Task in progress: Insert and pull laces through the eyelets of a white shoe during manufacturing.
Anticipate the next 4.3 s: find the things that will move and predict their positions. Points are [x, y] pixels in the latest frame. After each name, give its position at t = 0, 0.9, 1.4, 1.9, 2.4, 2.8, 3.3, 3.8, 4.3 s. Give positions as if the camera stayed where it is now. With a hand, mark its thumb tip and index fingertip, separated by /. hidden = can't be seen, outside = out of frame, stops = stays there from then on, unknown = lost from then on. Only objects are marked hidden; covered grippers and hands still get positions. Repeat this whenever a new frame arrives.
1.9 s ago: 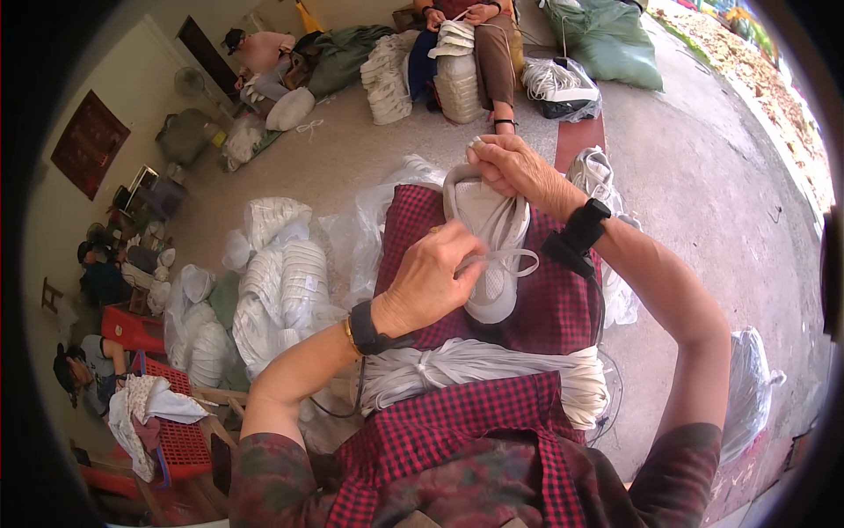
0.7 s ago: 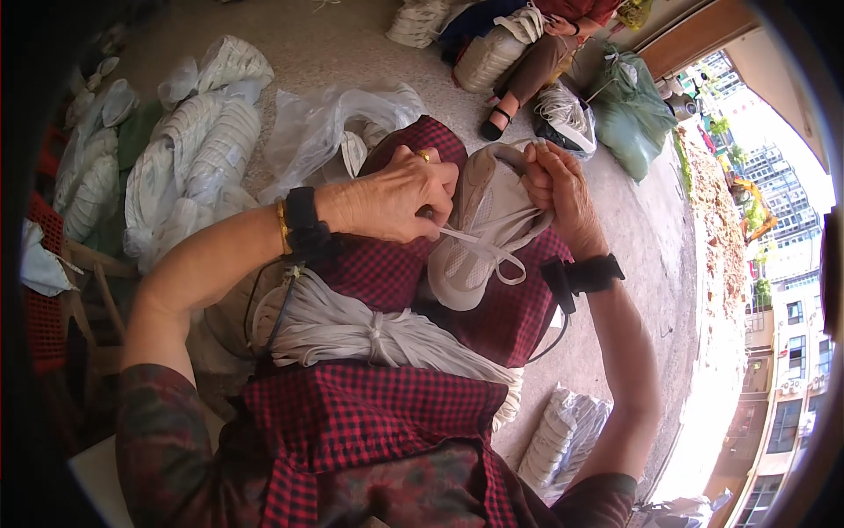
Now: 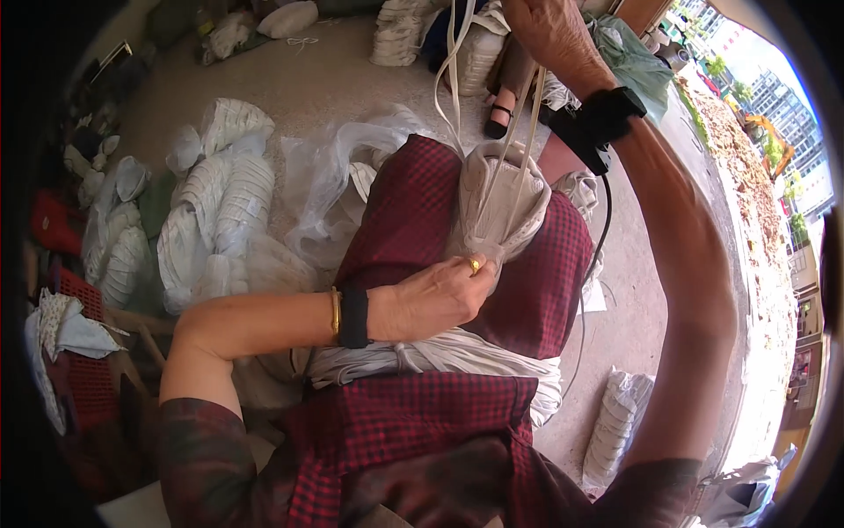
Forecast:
white shoe: [497, 218] [484, 226] [470, 254] [470, 224] [481, 230] [480, 223] [480, 223] [487, 216] [482, 222]
flat white shoelace: [498, 198] [495, 211] [531, 221] [551, 247] [615, 226] [490, 229] [484, 231] [490, 228] [484, 237]
left hand: [460, 299]/[481, 282] [475, 232]/[482, 202] [489, 243]/[513, 212] [459, 232]/[464, 231] [525, 209]/[509, 202] [286, 119]/[297, 119] [395, 163]/[392, 154] [462, 216]/[449, 212] [458, 218]/[441, 217]
right hand: outside [530, 136]/[519, 153] [598, 179]/[536, 263] unknown

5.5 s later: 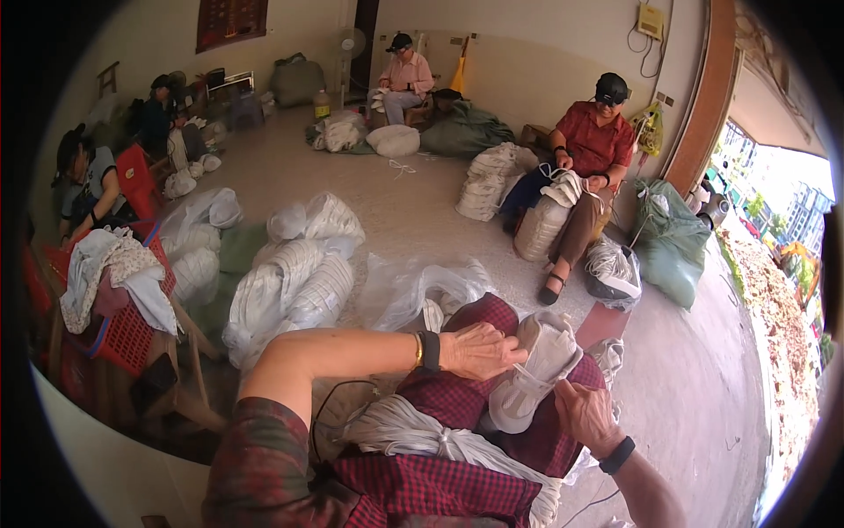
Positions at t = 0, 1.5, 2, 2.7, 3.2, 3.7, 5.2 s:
flat white shoelace: [531, 379] [572, 381] [529, 377] [534, 380] [538, 385] [545, 391] [530, 391]
left hand: [506, 366]/[506, 355] [256, 134]/[260, 124] [518, 345]/[520, 343] [514, 363]/[510, 360] [525, 375]/[520, 370] [522, 365]/[539, 357] [519, 371]/[517, 361]
right hand: [559, 397]/[566, 394] [722, 443]/[722, 439] [559, 392]/[562, 391] [555, 390]/[564, 390] [554, 391]/[565, 391] [559, 392]/[552, 370] [549, 375]/[550, 376]

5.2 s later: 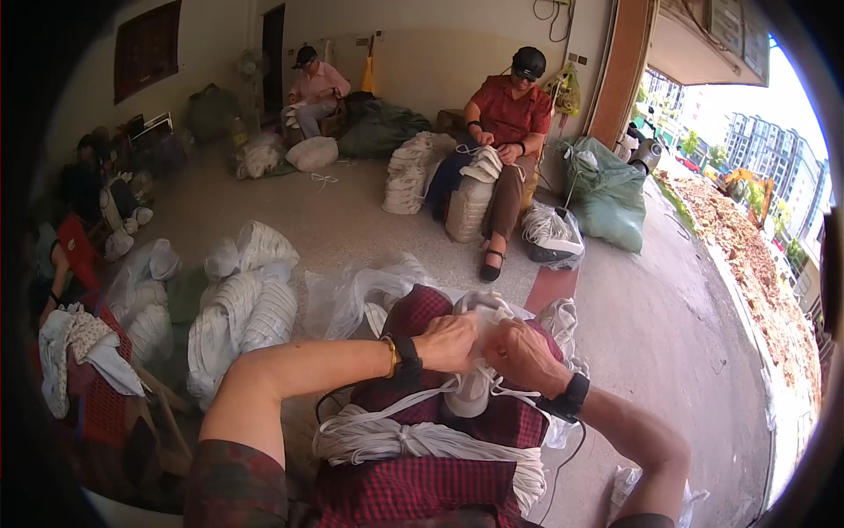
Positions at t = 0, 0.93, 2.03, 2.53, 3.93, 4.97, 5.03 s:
flat white shoelace: [481, 374] [482, 362] [481, 378] [483, 373] [481, 356] [476, 356] [475, 364]
left hand: [465, 356]/[461, 347] [465, 342]/[463, 342] [474, 351]/[467, 348] [481, 349]/[479, 350] [307, 231]/[324, 235] [462, 305]/[465, 302] [458, 310]/[462, 306]
right hand: [495, 354]/[497, 354] [507, 346]/[509, 348] [506, 358]/[515, 359] [495, 320]/[501, 319] [664, 311]/[650, 315] [543, 322]/[539, 333] [540, 324]/[534, 337]

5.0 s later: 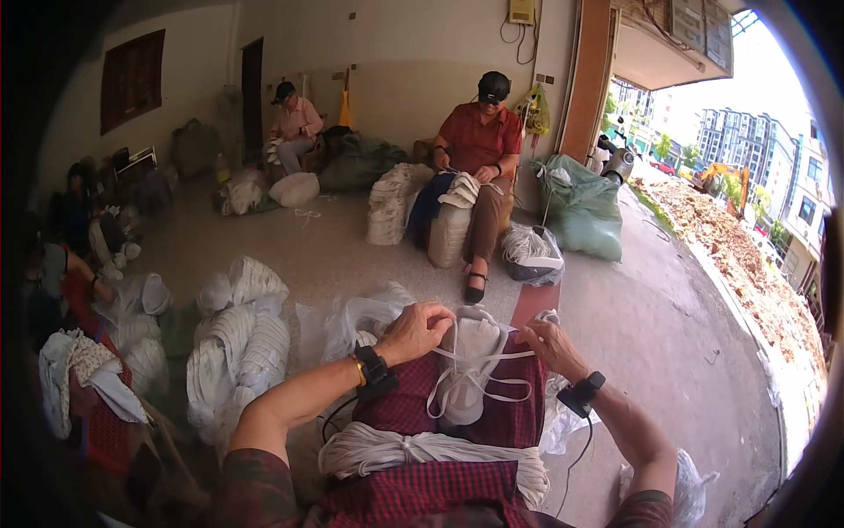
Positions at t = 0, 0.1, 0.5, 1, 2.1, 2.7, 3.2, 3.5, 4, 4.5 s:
flat white shoelace: [466, 370] [465, 376] [467, 365] [467, 376] [474, 378] [471, 372] [482, 371] [484, 372] [479, 370] [469, 369]
left hand: [447, 323]/[450, 320] [445, 327]/[448, 324] [443, 363]/[441, 349] [455, 367]/[455, 362] [453, 380]/[454, 363] [439, 369]/[436, 363] [461, 376]/[464, 369] [468, 383]/[465, 377] [459, 367]/[463, 353] [438, 349]/[421, 350]
right hand: [525, 331]/[522, 343] [522, 334]/[519, 347] [515, 334]/[513, 345] [495, 352]/[506, 361] [607, 307]/[614, 299] [497, 402]/[502, 408] [540, 361]/[535, 382] [547, 364]/[547, 378] [535, 392]/[544, 386] [527, 393]/[541, 391]

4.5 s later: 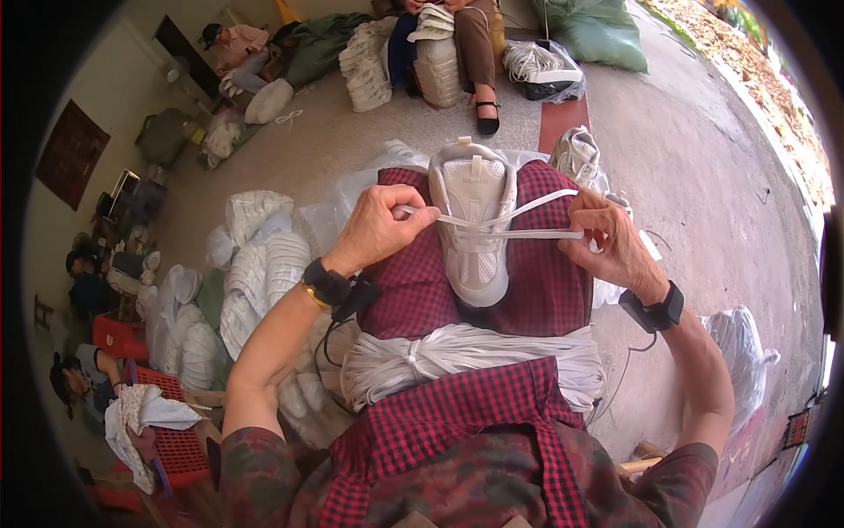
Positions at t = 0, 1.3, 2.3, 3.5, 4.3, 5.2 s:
flat white shoelace: [480, 228] [466, 229] [476, 224] [420, 283] [475, 230] [482, 232]
left hand: [433, 213]/[415, 219] [454, 225]/[442, 220] [452, 229]/[439, 211] [58, 226]/[54, 216] [337, 173]/[345, 158] [444, 225]/[444, 221]
right hand: [565, 250]/[584, 245] [484, 244]/[489, 227] [514, 221]/[514, 209] unknown

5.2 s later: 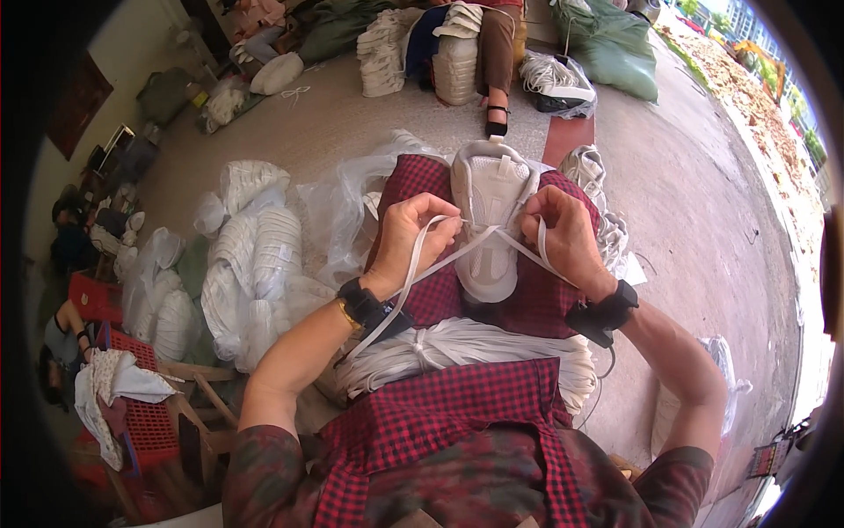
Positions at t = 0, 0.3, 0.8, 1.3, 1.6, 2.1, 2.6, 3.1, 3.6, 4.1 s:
white shoe: [491, 222] [489, 225] [492, 218] [491, 225] [485, 224] [478, 221] [492, 224] [516, 241] [492, 237] [488, 220]
flat white shoelace: [492, 231] [490, 235] [497, 233] [492, 234] [486, 232] [476, 233] [502, 232] [519, 230] [466, 242] [490, 224]
left hand: [456, 219]/[455, 215] [456, 221]/[454, 218] [466, 214]/[467, 206] [467, 205]/[470, 199] [443, 217]/[461, 214] [452, 211]/[448, 204] [485, 219]/[484, 220] [476, 233]/[483, 236] [485, 105]/[513, 129] [270, 140]/[279, 135]
right hand: [526, 223]/[529, 218] [523, 226]/[526, 224] [523, 225]/[530, 221] [526, 225]/[518, 213] [525, 227]/[520, 217] [504, 221]/[500, 207] [497, 174]/[500, 180] [452, 64]/[446, 91] [490, 219]/[490, 209] [705, 169]/[691, 161]

